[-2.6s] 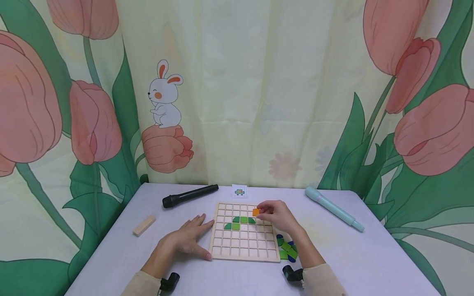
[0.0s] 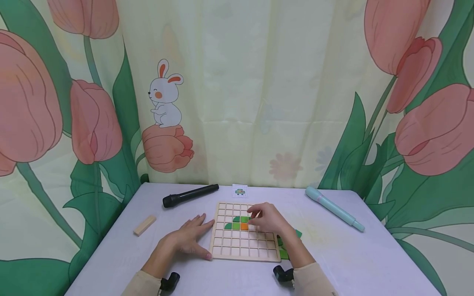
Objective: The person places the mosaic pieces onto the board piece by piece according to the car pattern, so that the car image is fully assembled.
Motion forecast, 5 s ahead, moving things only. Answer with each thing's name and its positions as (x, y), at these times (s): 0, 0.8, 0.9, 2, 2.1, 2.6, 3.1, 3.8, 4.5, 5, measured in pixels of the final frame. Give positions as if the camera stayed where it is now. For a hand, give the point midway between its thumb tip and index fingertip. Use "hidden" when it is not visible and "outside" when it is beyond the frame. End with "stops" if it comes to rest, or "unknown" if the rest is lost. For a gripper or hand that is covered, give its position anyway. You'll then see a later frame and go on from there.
red quarter-circle tile: (298, 239) (298, 239) (298, 239) (294, 237) (294, 237) (292, 227) (278, 215) (261, 211) (253, 222) (252, 227)
right hand: (250, 219) (274, 217) (279, 219) (296, 240) (296, 240) (293, 230) (280, 214) (261, 210) (253, 222) (252, 226)

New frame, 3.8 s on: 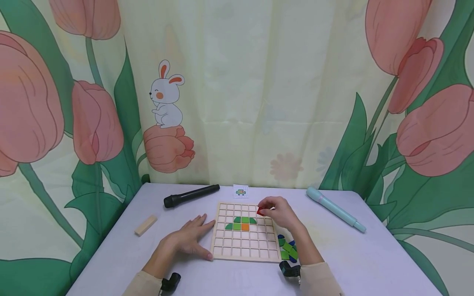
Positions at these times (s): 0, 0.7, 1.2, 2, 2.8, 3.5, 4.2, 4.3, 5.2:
red quarter-circle tile: (261, 211) (254, 223) (253, 228) stops
dark green quarter-circle tile: (299, 234) (299, 234) (299, 234) (299, 234) (299, 234) (299, 234) (298, 231) (297, 228) (268, 219)
right hand: (262, 210) (254, 222) (253, 226) (256, 224) (280, 215) (296, 227) (300, 234) (298, 230) (269, 216)

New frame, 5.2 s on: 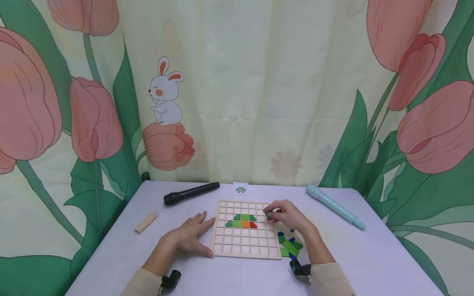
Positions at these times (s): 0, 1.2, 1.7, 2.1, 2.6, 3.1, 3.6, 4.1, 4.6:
dark green quarter-circle tile: (268, 217) (261, 226) stops
dark green quarter-circle tile: (298, 246) (298, 246) (298, 246) (298, 246) (298, 246) (298, 246) (297, 245) (296, 243) (294, 235)
right hand: (269, 214) (261, 224) (261, 227) (261, 228) (270, 216) (284, 221) (298, 244) (298, 245) (296, 237)

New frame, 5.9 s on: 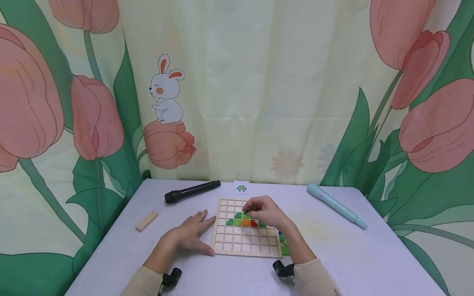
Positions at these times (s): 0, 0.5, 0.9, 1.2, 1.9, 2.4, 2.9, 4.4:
dark green quarter-circle tile: (247, 210) (243, 222) (236, 225) (234, 226) (230, 225) (230, 229) stops
right hand: (248, 214) (244, 223) (239, 227) (237, 226) (232, 226) (229, 229) (229, 229) (267, 208)

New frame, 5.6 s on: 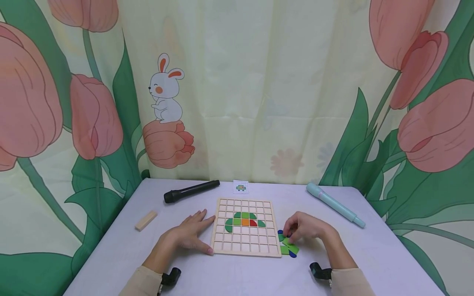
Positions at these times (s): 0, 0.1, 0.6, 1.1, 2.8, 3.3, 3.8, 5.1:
light green square tile: (287, 242) (287, 242) (287, 241) (286, 241) (263, 218) (247, 212) (242, 219) (236, 228)
right hand: (289, 241) (289, 241) (290, 242) (290, 243) (266, 219) (249, 214) (245, 222) (239, 232)

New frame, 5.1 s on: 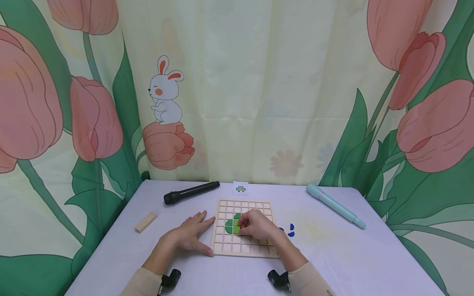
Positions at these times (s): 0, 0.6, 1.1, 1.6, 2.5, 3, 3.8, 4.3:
light green square tile: (285, 251) (285, 251) (285, 251) (285, 251) (283, 250) (283, 243) (282, 239) (279, 231)
right hand: (239, 233) (240, 230) (257, 221) (275, 227) (286, 249) (285, 246) (284, 241) (280, 233)

